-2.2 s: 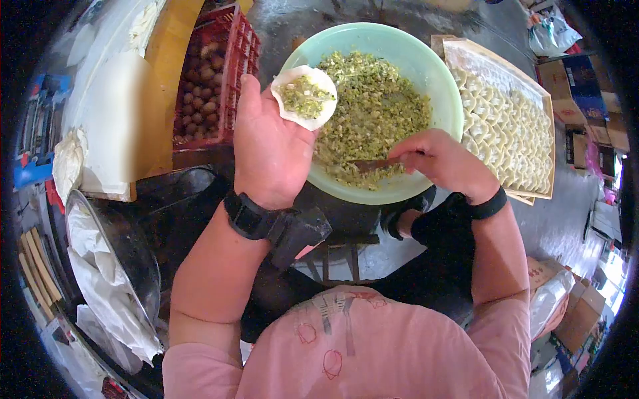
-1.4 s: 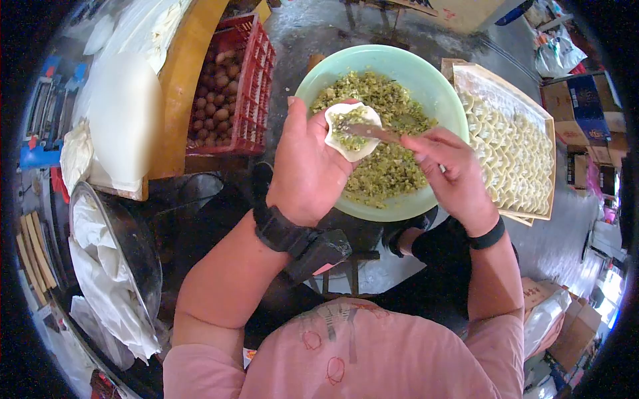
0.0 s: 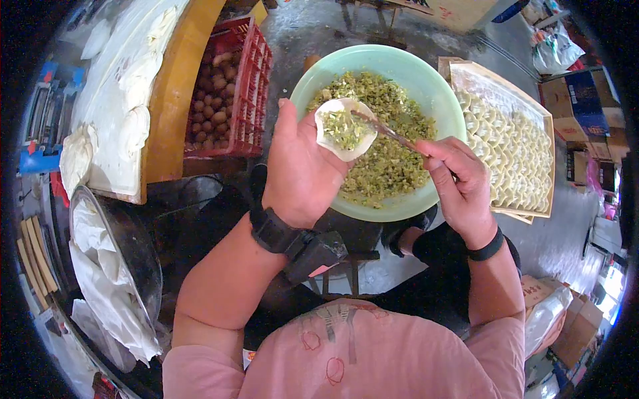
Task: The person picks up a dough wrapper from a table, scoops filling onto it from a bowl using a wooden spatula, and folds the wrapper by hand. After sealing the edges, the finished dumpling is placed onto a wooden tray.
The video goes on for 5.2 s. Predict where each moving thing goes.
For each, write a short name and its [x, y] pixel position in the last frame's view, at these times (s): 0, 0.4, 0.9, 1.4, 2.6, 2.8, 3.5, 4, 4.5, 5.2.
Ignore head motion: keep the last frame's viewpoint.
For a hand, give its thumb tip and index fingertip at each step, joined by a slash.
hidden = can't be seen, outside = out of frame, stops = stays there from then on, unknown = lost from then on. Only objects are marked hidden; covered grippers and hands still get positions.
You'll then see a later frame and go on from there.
round dough wrapper with filling (dumpling): [345, 129] [349, 132] [357, 137] [361, 132] [399, 158] [401, 161] [392, 170] [408, 172] [400, 183] [408, 153]
wooden spatula: [389, 133] [394, 127] [400, 123] [401, 171] hidden hidden hidden [427, 189] hidden hidden
left hand: [282, 101]/[348, 92] [285, 101]/[349, 93] [302, 101]/[356, 95] [304, 96]/[361, 94] [404, 155]/[420, 138] [401, 153]/[416, 144] [402, 163]/[415, 144] [434, 218]/[429, 132] [436, 196]/[430, 148] [356, 149]/[407, 121]
right hand: [432, 161]/[418, 146] [438, 150]/[427, 138] [439, 144]/[427, 133] [420, 180]/[418, 174] [413, 169]/[409, 146] [413, 169]/[408, 142] [411, 171]/[411, 162] [426, 169]/[433, 163] [416, 179]/[425, 170] [430, 183]/[427, 138]

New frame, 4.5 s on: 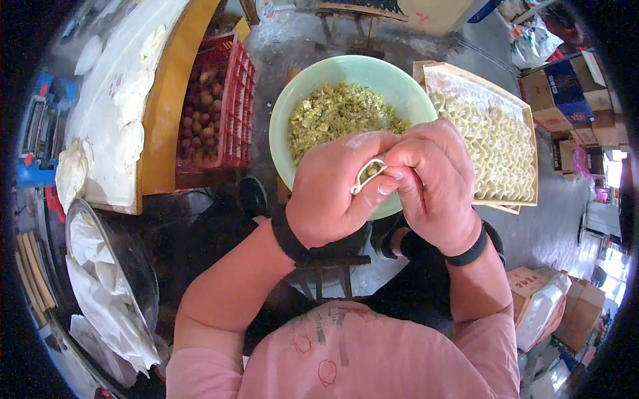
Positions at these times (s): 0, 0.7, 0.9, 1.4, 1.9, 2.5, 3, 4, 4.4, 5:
round dough wrapper with filling (dumpling): [369, 175] [371, 146] [373, 147] [377, 154] [384, 158] [395, 155] [393, 152] [407, 176] [408, 188] [408, 147]
left hand: [403, 183]/[396, 142] [322, 143]/[370, 119] [328, 142]/[375, 121] [343, 145]/[385, 126] [366, 152]/[393, 120] [374, 139]/[386, 116] [379, 131]/[397, 126] [400, 143]/[423, 139] [402, 157]/[425, 148] [417, 160]/[396, 87]
right hand: [384, 170]/[390, 160] [395, 170]/[391, 133] [394, 159]/[394, 142] [397, 157]/[400, 149] [398, 152]/[396, 146] [429, 133]/[389, 131] [407, 138]/[367, 159] [422, 137]/[384, 154] [413, 163]/[374, 138] [441, 179]/[382, 105]

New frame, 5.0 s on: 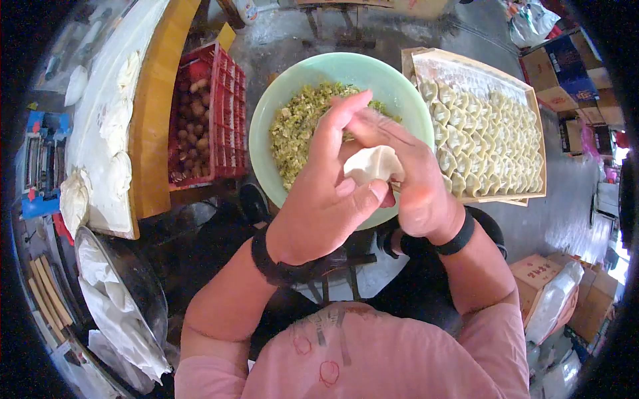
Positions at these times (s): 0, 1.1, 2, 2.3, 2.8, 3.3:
round dough wrapper with filling (dumpling): [373, 165] [392, 175] [378, 151] [379, 147] [383, 146] [393, 164]
left hand: [384, 181]/[359, 92] [391, 179]/[393, 146] [380, 158]/[386, 127] [377, 146]/[385, 115] [328, 111]/[406, 112] [284, 110]/[386, 100]
right hand: [404, 210]/[347, 113] [397, 155]/[375, 137] [399, 147]/[361, 101] [401, 142]/[361, 103] [408, 149]/[380, 103] [394, 190]/[400, 148]

